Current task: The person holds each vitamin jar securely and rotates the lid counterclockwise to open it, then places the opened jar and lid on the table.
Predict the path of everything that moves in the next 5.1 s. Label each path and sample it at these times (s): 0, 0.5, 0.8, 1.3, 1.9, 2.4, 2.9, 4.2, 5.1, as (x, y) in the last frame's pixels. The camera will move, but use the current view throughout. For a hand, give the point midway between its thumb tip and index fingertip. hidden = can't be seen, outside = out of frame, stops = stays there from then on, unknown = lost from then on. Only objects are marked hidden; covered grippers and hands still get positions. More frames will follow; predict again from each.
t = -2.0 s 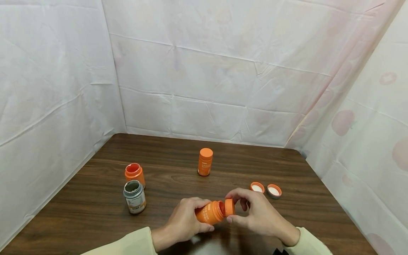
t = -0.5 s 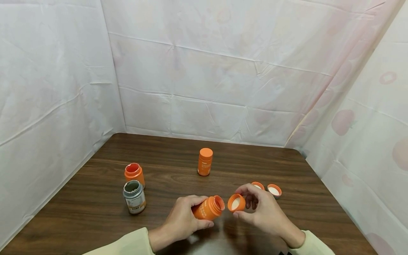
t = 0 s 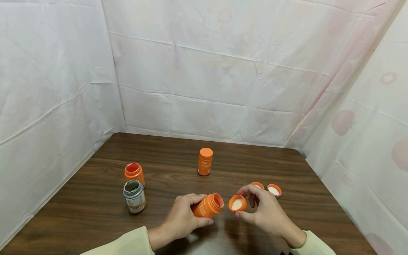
orange vitamin jar: (208, 205) (203, 199) (200, 195) (194, 188) (187, 183) (183, 181) (181, 178) (172, 172) (169, 171)
orange jar lid: (238, 203) (243, 201) (248, 200) (257, 198) (265, 196) (273, 198) (277, 202) (279, 208) (278, 208)
left hand: (210, 210) (207, 204) (205, 199) (197, 191) (190, 186) (186, 183) (184, 180) (173, 171) (169, 171)
right hand: (236, 207) (245, 205) (249, 204) (258, 201) (267, 198) (274, 201) (279, 205) (281, 206) (270, 209)

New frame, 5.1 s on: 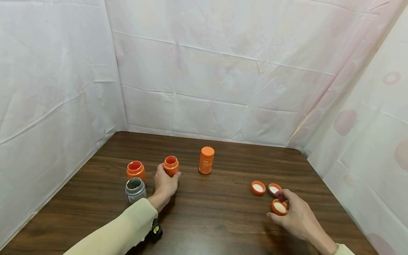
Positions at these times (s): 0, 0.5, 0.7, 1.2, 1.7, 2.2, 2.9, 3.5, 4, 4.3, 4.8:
left hand: (171, 170) (172, 165) (172, 163) (181, 159) (196, 166) (202, 173) (202, 164) (202, 159) stops
right hand: (271, 208) (264, 205) (261, 206) (256, 206) (251, 208) (247, 211) (243, 212) (242, 212) (241, 212) (240, 214) (236, 219)

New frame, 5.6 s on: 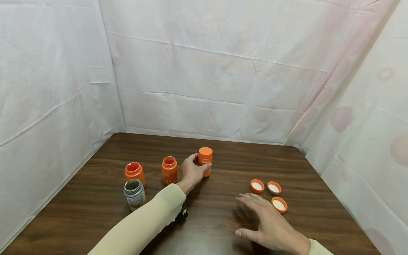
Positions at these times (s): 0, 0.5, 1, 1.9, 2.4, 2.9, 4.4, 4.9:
orange vitamin jar: (205, 165) (207, 168) (210, 171) (211, 183) (210, 190) (211, 196) (211, 214) (210, 214)
orange jar lid: (205, 152) (209, 154) (212, 158) (215, 169) (214, 177) (216, 185) (221, 208) (221, 208)
left hand: (205, 160) (208, 163) (211, 166) (213, 179) (211, 187) (213, 195) (214, 218) (215, 219)
right hand: (236, 218) (235, 216) (235, 214) (234, 212) (233, 211) (232, 209) (220, 210) (217, 212)

